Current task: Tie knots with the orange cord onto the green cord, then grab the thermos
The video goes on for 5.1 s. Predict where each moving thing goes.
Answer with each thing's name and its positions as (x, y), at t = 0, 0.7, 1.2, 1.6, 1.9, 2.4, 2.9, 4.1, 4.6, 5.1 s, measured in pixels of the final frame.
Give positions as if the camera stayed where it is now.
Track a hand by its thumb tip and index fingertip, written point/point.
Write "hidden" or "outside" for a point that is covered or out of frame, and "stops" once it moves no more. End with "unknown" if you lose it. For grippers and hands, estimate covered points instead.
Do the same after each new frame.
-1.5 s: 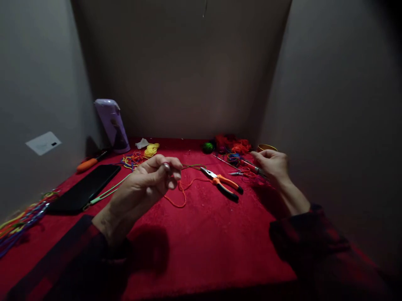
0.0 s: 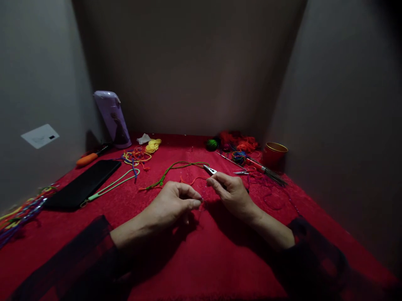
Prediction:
thin dark purple cord: (267, 191) (268, 191) (268, 191) (268, 192) (268, 192) (266, 191) (267, 190) (265, 188) (230, 187) (245, 180)
small metal ring: (202, 201) (198, 196) (199, 198) (198, 194) (198, 192) (194, 189) (197, 189) (195, 195) (200, 201) (206, 210)
left hand: (203, 204)/(202, 203) (199, 194)/(200, 195) (201, 195)/(200, 196) (202, 196)/(200, 198) (200, 189)/(197, 191) (197, 186)/(194, 190) (198, 189)/(199, 191) (195, 194)/(201, 196) (207, 207)/(213, 218) (209, 206)/(208, 212)
right hand: (208, 180)/(210, 189) (200, 198)/(203, 208) (201, 204)/(195, 210) (202, 205)/(199, 213) (202, 198)/(206, 208) (201, 194)/(195, 195) (201, 194)/(199, 195) (209, 192)/(207, 185) (268, 147)/(272, 143) (286, 145)/(280, 148)

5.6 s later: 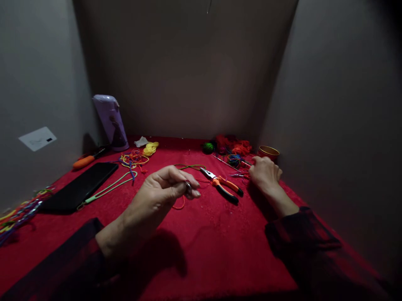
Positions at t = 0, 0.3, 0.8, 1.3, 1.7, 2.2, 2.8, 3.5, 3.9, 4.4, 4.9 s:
thin dark purple cord: (236, 176) (260, 184) (257, 183) (257, 184) (257, 183) (257, 183) (257, 183) (257, 183) (258, 184) (209, 188) (242, 178)
small metal ring: (188, 186) (194, 190) (189, 189) (190, 192) (191, 194) (188, 189) (189, 189) (192, 192) (192, 196) stops
left hand: (193, 186)/(186, 184) (196, 188)/(195, 190) (193, 187)/(192, 188) (192, 191)/(190, 193) (190, 193)/(192, 193) (191, 187)/(189, 189) (193, 188)/(190, 190) (196, 191)/(194, 193) (191, 194)/(196, 196) (190, 197)/(195, 201) (193, 196)/(191, 197)
right hand: (249, 166)/(243, 161) (201, 177)/(189, 175) (195, 197)/(198, 202) (194, 206)/(194, 211) (194, 207)/(195, 212) (199, 194)/(192, 194) (194, 195)/(189, 192) (197, 195)/(196, 198) (198, 198)/(199, 199) (232, 160)/(231, 162) (280, 149)/(276, 151)

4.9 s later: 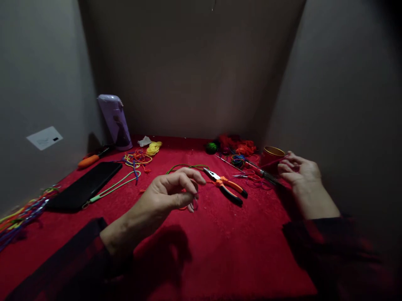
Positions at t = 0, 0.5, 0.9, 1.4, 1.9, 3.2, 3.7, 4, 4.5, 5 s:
thin dark purple cord: (248, 179) (266, 185) stops
small metal ring: (195, 197) (197, 191) (191, 188) (199, 198) (195, 195) (197, 197) (197, 198) (194, 190) (195, 191) (195, 196)
left hand: (198, 197)/(197, 199) (199, 188)/(199, 189) (196, 185)/(193, 185) (203, 196)/(199, 199) (201, 192)/(197, 192) (200, 195)/(198, 198) (199, 195)/(195, 202) (195, 190)/(191, 194) (198, 189)/(194, 195) (197, 193)/(195, 197)
right hand: (287, 149)/(283, 152) (220, 169)/(211, 167) (202, 191)/(201, 200) (206, 187)/(205, 197) (201, 200)/(199, 208) (203, 196)/(201, 202) (203, 196)/(202, 200) (202, 194)/(200, 196) (200, 197)/(198, 195) (208, 201)/(207, 202)

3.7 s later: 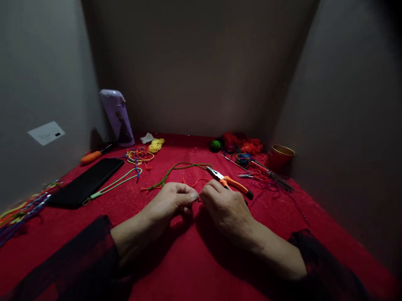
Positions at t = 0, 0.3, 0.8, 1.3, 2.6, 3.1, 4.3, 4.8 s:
purple thermos: (117, 118) (117, 118) (117, 118) (117, 118) (117, 118) (117, 118) (116, 116) (127, 115)
thin dark purple cord: (271, 186) (272, 187) (272, 186) (272, 186) (253, 167) (247, 171) (261, 178) (261, 178)
small metal ring: (199, 197) (195, 190) (197, 191) (196, 196) hidden (193, 199) (174, 176) (174, 176)
left hand: (201, 196)/(196, 202) (197, 190)/(192, 194) (200, 189)/(196, 195) (199, 194)/(196, 197) (174, 189)/(185, 194) (196, 196)/(195, 197) (123, 116)/(99, 110) unknown
right hand: (205, 197)/(203, 201) (204, 195)/(201, 197) (201, 197)/(199, 195) (210, 202)/(210, 204) (330, 126)/(327, 139) (273, 142)/(279, 141) (170, 223)/(170, 229) unknown

